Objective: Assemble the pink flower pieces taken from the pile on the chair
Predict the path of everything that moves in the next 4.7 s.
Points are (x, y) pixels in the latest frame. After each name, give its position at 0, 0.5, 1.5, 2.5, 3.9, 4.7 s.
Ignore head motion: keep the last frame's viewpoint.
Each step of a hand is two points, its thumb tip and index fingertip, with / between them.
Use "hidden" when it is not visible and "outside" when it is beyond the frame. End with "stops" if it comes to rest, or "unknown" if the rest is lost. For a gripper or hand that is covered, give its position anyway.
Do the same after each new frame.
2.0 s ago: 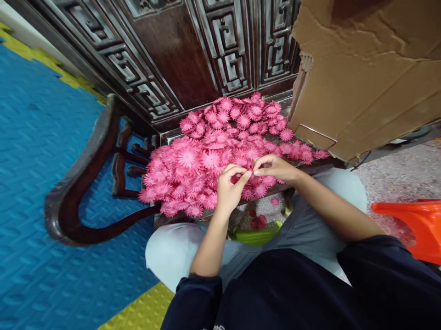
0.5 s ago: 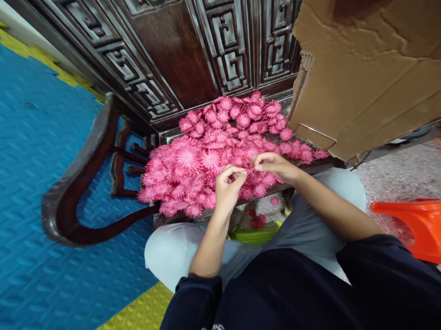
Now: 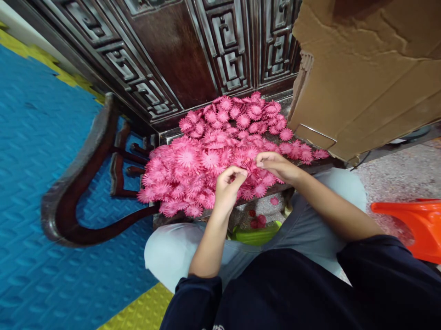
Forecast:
right hand: (257, 166)/(259, 167) (253, 169)/(256, 169) (257, 157)/(259, 157) (255, 158)/(254, 166) (252, 167)/(257, 170) (254, 173)/(257, 175)

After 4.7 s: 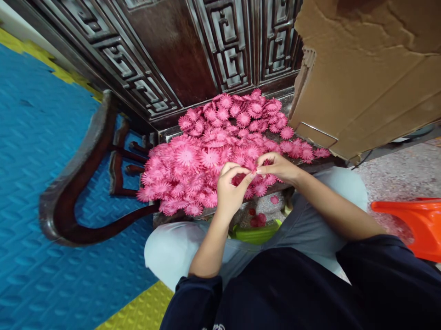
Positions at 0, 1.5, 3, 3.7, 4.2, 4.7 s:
pink layered flower piece: (253, 170) (253, 166) (242, 158) (252, 166) (250, 156) (246, 155)
left hand: (253, 172)/(251, 174) (241, 172)/(249, 172) (225, 165)/(226, 166) (252, 173)/(254, 170) (244, 168)/(245, 165) (241, 167)/(228, 152)
right hand: (254, 172)/(258, 174) (254, 167)/(258, 166) (257, 153)/(258, 155) (251, 164)/(259, 172) (259, 147)/(267, 157) (259, 147)/(260, 152)

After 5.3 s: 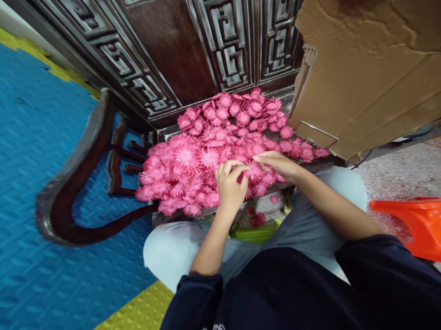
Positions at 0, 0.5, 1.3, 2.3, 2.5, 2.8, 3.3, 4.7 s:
pink layered flower piece: (254, 168) (252, 153) (257, 168) (248, 165) (249, 166) (251, 167) (252, 166) (254, 149)
left hand: (245, 173)/(251, 169) (242, 170)/(246, 163) (252, 169)/(252, 171) (249, 167)/(244, 166) (248, 168)/(245, 167) (246, 168)/(247, 170) (246, 167)/(248, 171) (241, 164)/(238, 163)
right hand: (253, 158)/(262, 169) (260, 149)/(265, 156) (255, 157)/(252, 163) (251, 165)/(248, 167) (251, 167)/(249, 167) (253, 167)/(252, 167) (255, 165)/(253, 166) (266, 145)/(267, 145)

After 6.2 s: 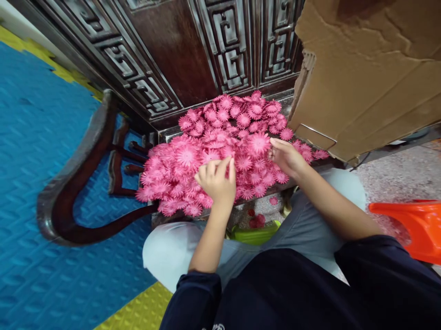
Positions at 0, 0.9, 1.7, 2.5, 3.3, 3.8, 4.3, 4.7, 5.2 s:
pink layered flower piece: (257, 147) (252, 167) (253, 160) (256, 148) (250, 164) stops
left hand: (232, 162)/(231, 160) (252, 169)/(249, 171) (245, 168)/(247, 171) (241, 165)/(239, 164) (251, 168)/(247, 165) stops
right hand: (268, 142)/(270, 145) (253, 169)/(251, 169) (260, 154)/(260, 158) (268, 140)/(272, 146) (252, 166)/(251, 167) stops

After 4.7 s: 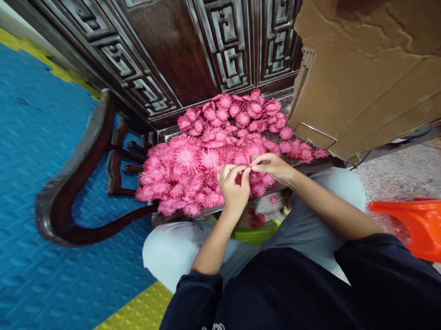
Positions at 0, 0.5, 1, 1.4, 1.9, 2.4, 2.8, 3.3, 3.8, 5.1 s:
pink layered flower piece: (249, 166) (251, 166) (251, 166) (251, 166) (251, 166) (250, 166) (250, 166) (251, 166) (252, 167) (229, 159)
left hand: (248, 168)/(247, 170) (250, 168)/(249, 167) (250, 169)/(249, 169) (249, 170)/(249, 169) (250, 169)/(251, 167) (249, 170)/(250, 168) (250, 170)/(250, 168) (250, 169)/(247, 168) (250, 171)/(251, 170) (190, 168)/(192, 166)
right hand: (251, 169)/(250, 167) (252, 168)/(251, 167) (253, 170)/(251, 168) (251, 170)/(251, 170) (252, 168)/(253, 168) (252, 170)/(251, 169) (251, 169)/(253, 171) (252, 170)/(252, 170) (252, 168)/(253, 170) (257, 158)/(259, 162)

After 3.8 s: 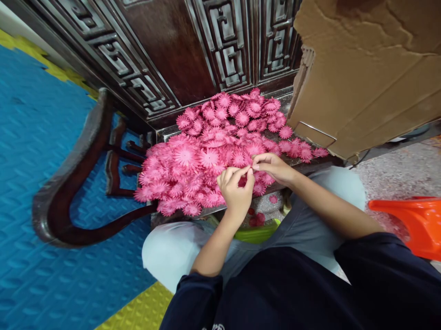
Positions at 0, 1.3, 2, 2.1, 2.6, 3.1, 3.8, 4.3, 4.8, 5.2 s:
pink layered flower piece: (252, 167) (229, 159) (248, 164) (249, 166) (251, 164) (250, 164) (252, 156) (244, 160) stops
left hand: (250, 170)/(251, 169) (189, 167)/(191, 166) (239, 168)/(241, 170) (240, 169)/(243, 171) (250, 169)/(246, 171) (244, 167)/(244, 171) (242, 170)/(243, 169) (249, 174)/(253, 172) (251, 179)/(253, 177) (253, 179)/(255, 177)
right hand: (252, 168)/(252, 170) (257, 158)/(259, 161) (251, 168)/(246, 162) (249, 171)/(249, 165) (250, 168)/(258, 169) (252, 167)/(256, 165) (259, 150)/(259, 149) (253, 158)/(255, 150) (258, 134)/(259, 134) (266, 118)/(264, 124)

